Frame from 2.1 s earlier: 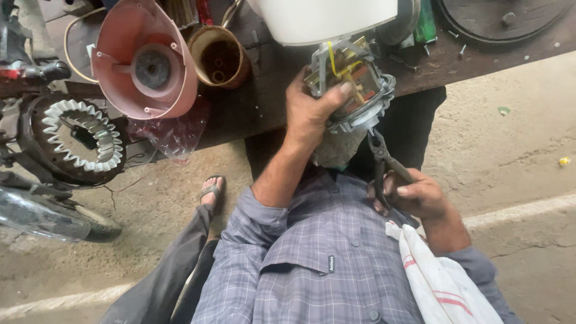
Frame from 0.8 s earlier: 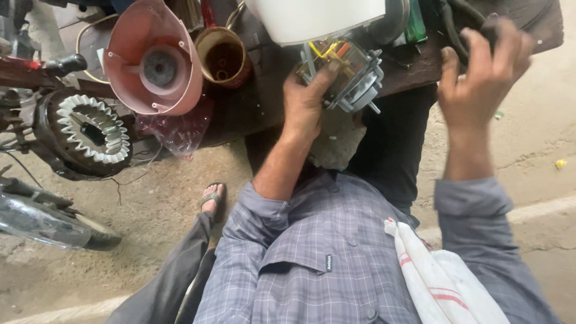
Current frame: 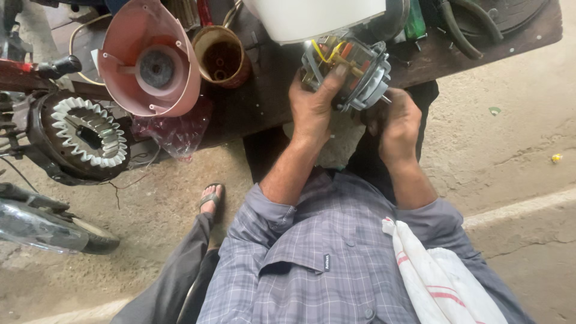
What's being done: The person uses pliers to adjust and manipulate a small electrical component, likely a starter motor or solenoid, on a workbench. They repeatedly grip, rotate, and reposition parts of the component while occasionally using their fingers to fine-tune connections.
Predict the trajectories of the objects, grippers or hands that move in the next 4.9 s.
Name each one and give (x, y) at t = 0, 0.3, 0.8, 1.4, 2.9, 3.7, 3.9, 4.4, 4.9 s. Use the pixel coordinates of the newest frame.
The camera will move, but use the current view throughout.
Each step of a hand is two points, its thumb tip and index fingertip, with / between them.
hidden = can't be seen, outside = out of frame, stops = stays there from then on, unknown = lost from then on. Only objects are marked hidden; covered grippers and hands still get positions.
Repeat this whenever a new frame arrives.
small electric motor with yellow wires: (349, 72) (350, 72) (343, 77) (317, 84) (354, 74) (346, 74) (347, 76) (323, 86) (334, 76)
left hand: (341, 71)/(331, 55) (344, 71)/(332, 52) (346, 79)/(329, 57) (319, 81)/(308, 61) (339, 115)/(323, 90) (303, 94)/(296, 60) (302, 94)/(293, 61) (267, 144)/(227, 99) (291, 107)/(279, 85)
right hand: (401, 98)/(374, 98) (400, 92)/(379, 123) (389, 98)/(383, 94) (381, 102)/(382, 91) (382, 82)/(376, 37) (355, 73)/(379, 41) (352, 83)/(381, 48) (361, 144)/(400, 86) (325, 114)/(363, 66)

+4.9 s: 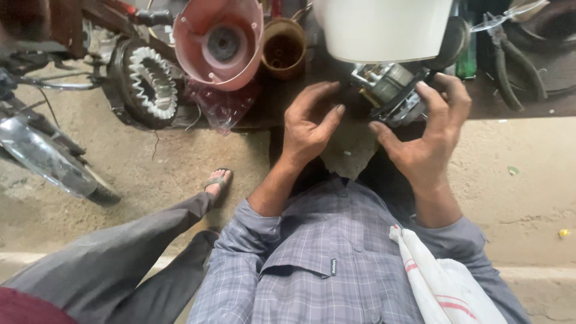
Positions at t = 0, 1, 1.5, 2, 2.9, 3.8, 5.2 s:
small electric motor with yellow wires: (392, 90) (389, 94) (392, 92) (396, 93) (391, 93) (391, 78) (400, 91)
left hand: (340, 109)/(335, 86) (350, 93)/(348, 81) (350, 83)/(347, 76) (354, 82)/(352, 74) (357, 75)/(357, 69) (349, 85)/(353, 72) (346, 96)/(343, 73)
right hand: (372, 124)/(421, 88) (364, 127)/(408, 86) (364, 126)/(412, 85) (464, 156)/(485, 111) (362, 122)/(403, 83) (366, 87)/(370, 80) (432, 112)/(445, 96)

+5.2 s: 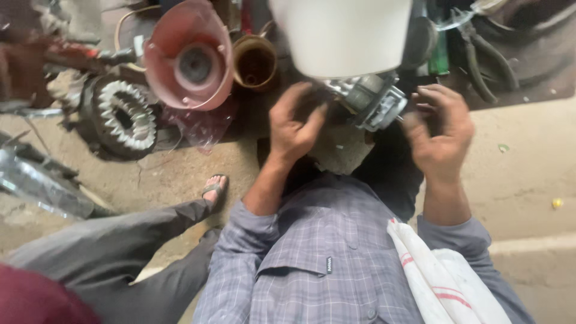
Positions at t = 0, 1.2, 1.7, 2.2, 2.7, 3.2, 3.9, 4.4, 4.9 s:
small carbon brush with spring: hidden hidden hidden (417, 119) (377, 139) (358, 121) (397, 92) (405, 87) (396, 82)
left hand: (323, 107)/(317, 85) (319, 119)/(306, 91) (309, 131)/(311, 103) (371, 150)/(369, 118) (365, 143)/(371, 129) (335, 127)/(333, 102) (382, 111)/(354, 69) (389, 118)/(356, 70) (390, 118)/(359, 71)
right hand: (409, 114)/(421, 97) (418, 99)/(427, 92) (416, 97)/(422, 92) (429, 132)/(438, 127) (378, 143)/(388, 137) (364, 126)/(367, 117) (400, 97)/(406, 90) (413, 89)/(414, 86) (405, 83)/(408, 80)

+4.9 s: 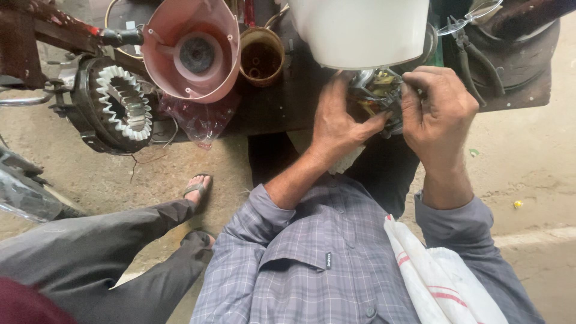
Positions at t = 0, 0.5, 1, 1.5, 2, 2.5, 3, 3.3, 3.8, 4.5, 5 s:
small electric motor with yellow wires: (378, 95) (375, 96) (378, 97) (380, 97) (384, 97) (383, 97) (391, 101) stops
left hand: (387, 116)/(359, 68) (385, 116)/(357, 70) (387, 117)/(358, 69) (385, 116)/(357, 69) (383, 117)/(358, 68) (382, 117)/(360, 73) (385, 116)/(365, 80) (376, 106)/(373, 85) (382, 106)/(379, 78) (385, 108)/(384, 79) (387, 109)/(388, 83)
right hand: (407, 81)/(410, 78) (395, 84)/(404, 78) (402, 88)/(403, 78) (399, 91)/(404, 77) (398, 87)/(400, 71) (400, 98)/(404, 75) (401, 88)/(406, 82) (397, 86)/(402, 81) stops

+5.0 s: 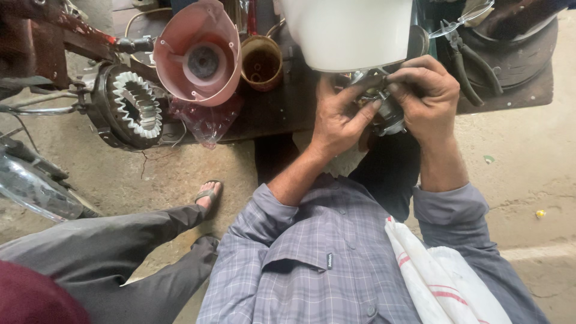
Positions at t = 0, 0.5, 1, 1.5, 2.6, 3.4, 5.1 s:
small electric motor with yellow wires: (380, 101) (381, 102) (379, 101) (378, 102) (380, 103) (379, 103) (381, 114)
left hand: (379, 107)/(378, 82) (377, 108)/(379, 83) (377, 108)/(376, 85) (375, 109)/(377, 82) (376, 103)/(374, 81) (368, 108)/(367, 95) unknown

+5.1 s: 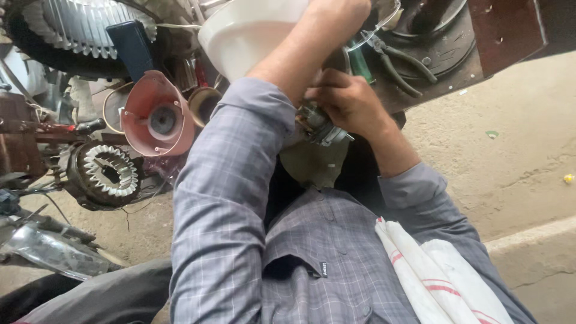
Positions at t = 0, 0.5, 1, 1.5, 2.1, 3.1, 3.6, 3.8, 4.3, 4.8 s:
small electric motor with yellow wires: (320, 123) (319, 117) (327, 129) (320, 128) (321, 135) (321, 111) (314, 110) (316, 108) (319, 110) (313, 105)
clear eyeglasses: hidden (418, 19) (404, 22) (396, 80) hidden outside outside outside hidden hidden
right hand: (318, 99)/(310, 97) (320, 93)/(311, 88) (327, 96)/(315, 87) (317, 102)/(312, 98) (314, 105)/(314, 75) (325, 90)/(317, 80) (319, 88)/(313, 80) (318, 83)/(310, 76) (324, 83)/(316, 76) (323, 80)/(315, 77)

